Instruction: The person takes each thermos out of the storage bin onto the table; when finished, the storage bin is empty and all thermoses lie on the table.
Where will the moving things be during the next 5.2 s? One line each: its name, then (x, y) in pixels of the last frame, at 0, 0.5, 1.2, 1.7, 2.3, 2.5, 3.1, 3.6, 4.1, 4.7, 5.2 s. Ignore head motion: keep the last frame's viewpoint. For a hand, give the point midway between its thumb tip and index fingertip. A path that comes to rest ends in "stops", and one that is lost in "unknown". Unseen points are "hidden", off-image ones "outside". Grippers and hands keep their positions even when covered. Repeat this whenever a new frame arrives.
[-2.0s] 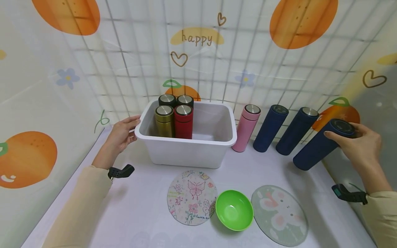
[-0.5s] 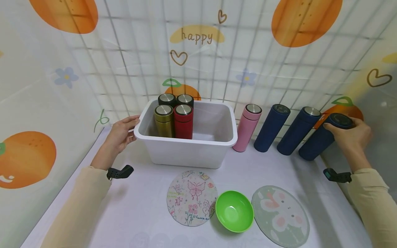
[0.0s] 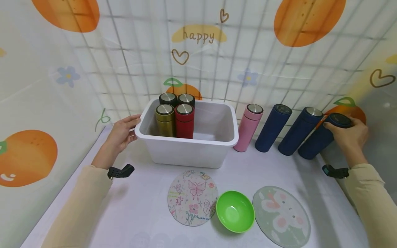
right hand: (336, 118) (336, 118) (339, 117) (348, 115) (354, 115) (352, 116) (332, 121) (313, 119) (293, 119) (275, 121) (267, 121)

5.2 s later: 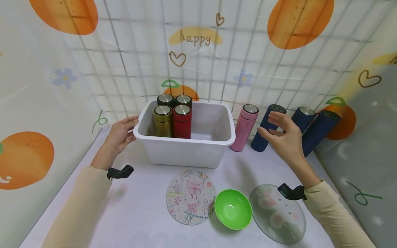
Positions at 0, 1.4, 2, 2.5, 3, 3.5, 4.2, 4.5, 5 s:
right hand: (262, 121) (236, 122) (228, 123) (218, 123) (210, 123) (200, 121) (187, 117) (184, 115) (181, 112)

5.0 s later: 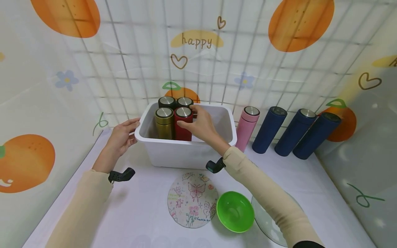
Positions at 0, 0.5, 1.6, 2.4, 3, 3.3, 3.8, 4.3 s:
red thermos: (183, 126) (184, 127) (185, 127) (191, 124) (196, 118) (199, 115) (204, 111) (211, 105)
right hand: (182, 114) (182, 117) (181, 120) (189, 114) (194, 103) (198, 97) (204, 91) (212, 83)

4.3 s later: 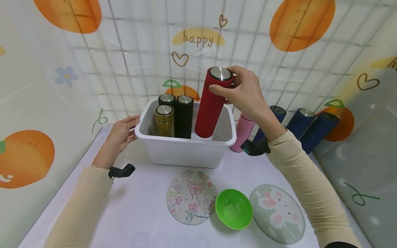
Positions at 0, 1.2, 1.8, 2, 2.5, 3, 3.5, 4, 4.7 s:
red thermos: (212, 103) (243, 95) (257, 99) (262, 101) (265, 108) (263, 120) (256, 131) (250, 138) (246, 145)
right hand: (213, 81) (249, 70) (265, 75) (270, 78) (272, 86) (270, 99) (262, 112) (256, 120) (252, 128)

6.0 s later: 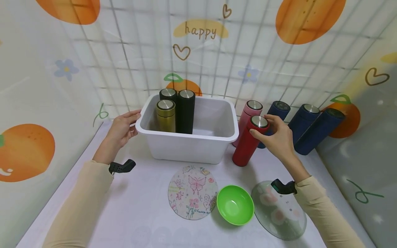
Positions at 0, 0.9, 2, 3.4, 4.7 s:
right hand: (257, 122) (265, 109) (243, 100) (216, 94) (200, 93)

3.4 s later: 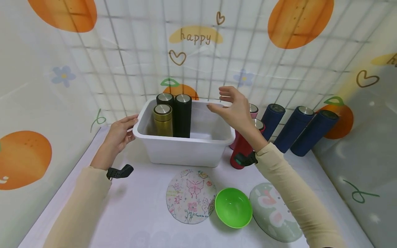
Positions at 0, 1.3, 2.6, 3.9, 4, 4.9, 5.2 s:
right hand: (212, 97) (196, 97) (187, 91) (180, 101) stops

